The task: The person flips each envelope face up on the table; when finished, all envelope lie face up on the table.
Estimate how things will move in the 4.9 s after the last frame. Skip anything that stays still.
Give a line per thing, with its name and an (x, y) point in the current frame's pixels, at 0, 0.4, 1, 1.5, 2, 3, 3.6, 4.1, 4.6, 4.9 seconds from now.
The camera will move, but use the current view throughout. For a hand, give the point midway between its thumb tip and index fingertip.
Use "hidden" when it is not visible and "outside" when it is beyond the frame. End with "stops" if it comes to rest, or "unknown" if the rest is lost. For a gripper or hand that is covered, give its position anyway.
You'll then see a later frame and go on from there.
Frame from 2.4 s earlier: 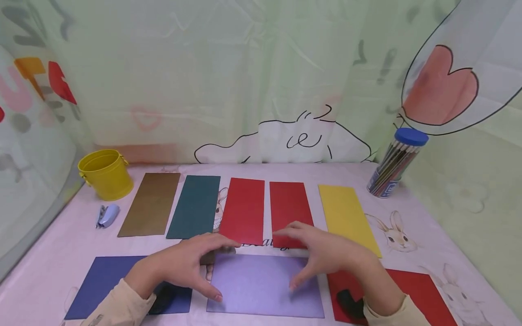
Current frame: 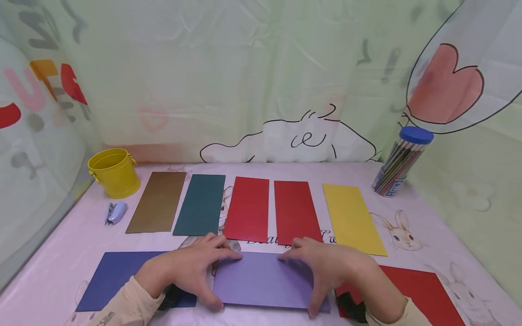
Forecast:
lavender envelope: (271, 280) (270, 278) (268, 271) (266, 254) (268, 256) (266, 271) (268, 274) stops
left hand: (246, 280) (245, 281) (243, 272) (247, 238) (248, 238) (248, 263) (250, 269) (230, 260) (159, 268) (132, 269)
right hand: (302, 286) (308, 287) (314, 284) (317, 259) (311, 238) (307, 268) (309, 274) (300, 271) (239, 266) (215, 271)

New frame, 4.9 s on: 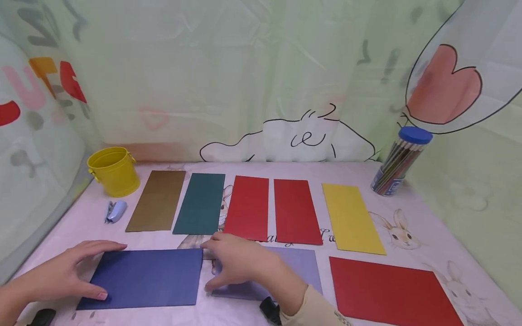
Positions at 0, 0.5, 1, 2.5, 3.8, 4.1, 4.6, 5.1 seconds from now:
dark blue envelope: (144, 278) (145, 279) (145, 275) (154, 263) (158, 265) stops
left hand: (132, 268) (131, 278) (128, 280) (142, 252) (146, 262) (147, 261) (169, 257) (268, 235)
right hand: (216, 269) (203, 283) (204, 286) (212, 253) (214, 265) (214, 265) (216, 264) (291, 265)

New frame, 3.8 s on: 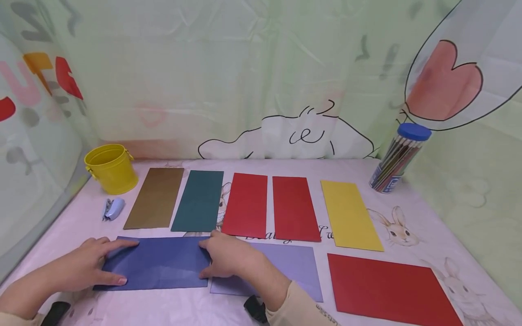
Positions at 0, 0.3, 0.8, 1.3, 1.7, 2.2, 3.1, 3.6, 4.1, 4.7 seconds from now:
red envelope: (388, 290) (388, 290) (388, 290) (388, 290) (388, 290) (388, 290) (392, 289) (399, 271) (391, 278) (387, 280)
left hand: (144, 260) (145, 258) (167, 254) (266, 232) (344, 259) (367, 291) (363, 294) (369, 245) (364, 268) (360, 276)
right hand: (212, 263) (212, 262) (215, 261) (289, 262) (371, 279) (427, 292) (436, 293) (455, 258) (437, 271) (434, 281)

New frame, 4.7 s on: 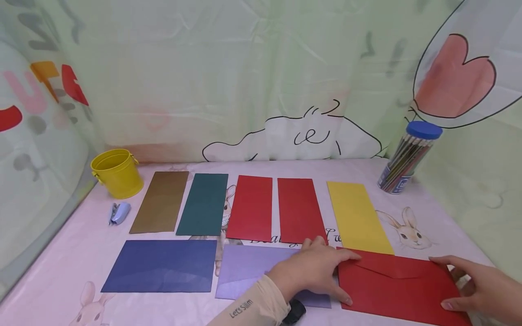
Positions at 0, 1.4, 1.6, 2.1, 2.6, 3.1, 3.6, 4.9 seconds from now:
left hand: (369, 280) (332, 252) (289, 225) (202, 206) (166, 214) (167, 220) (170, 224) (173, 230)
right hand: (449, 286) (384, 254) (344, 239) (252, 217) (197, 212) (187, 212) stops

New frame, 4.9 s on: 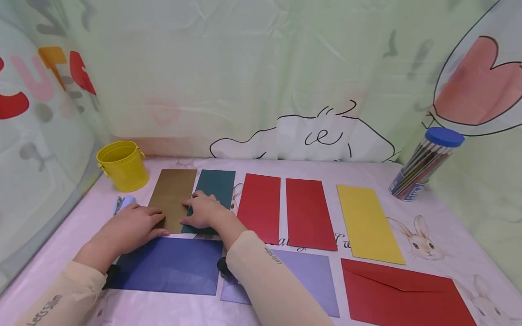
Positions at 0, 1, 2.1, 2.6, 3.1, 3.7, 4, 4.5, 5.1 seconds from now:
gold-brown envelope: (170, 200) (155, 188) (170, 195) stops
left hand: (179, 227) (174, 194) (174, 211) (175, 216) (188, 200) (216, 216) (217, 218) (217, 221) (217, 222)
right hand: (194, 212) (193, 198) (190, 210) (190, 211) (203, 199) (235, 212) (237, 217) stops

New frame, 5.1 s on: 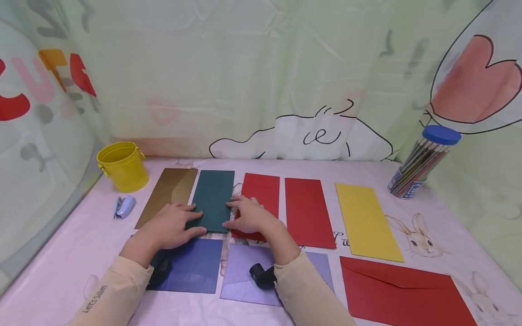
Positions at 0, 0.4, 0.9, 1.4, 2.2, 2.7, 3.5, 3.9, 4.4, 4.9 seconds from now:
dark green envelope: (211, 201) (212, 188) (201, 187) (210, 190) (211, 200) stops
left hand: (216, 222) (216, 211) (213, 197) (213, 203) (213, 216) (213, 221) (216, 219) (242, 220) (260, 221) (260, 224)
right hand: (238, 215) (241, 202) (232, 204) (231, 206) (232, 216) (232, 217) (233, 214) (255, 203) (262, 201) (273, 210)

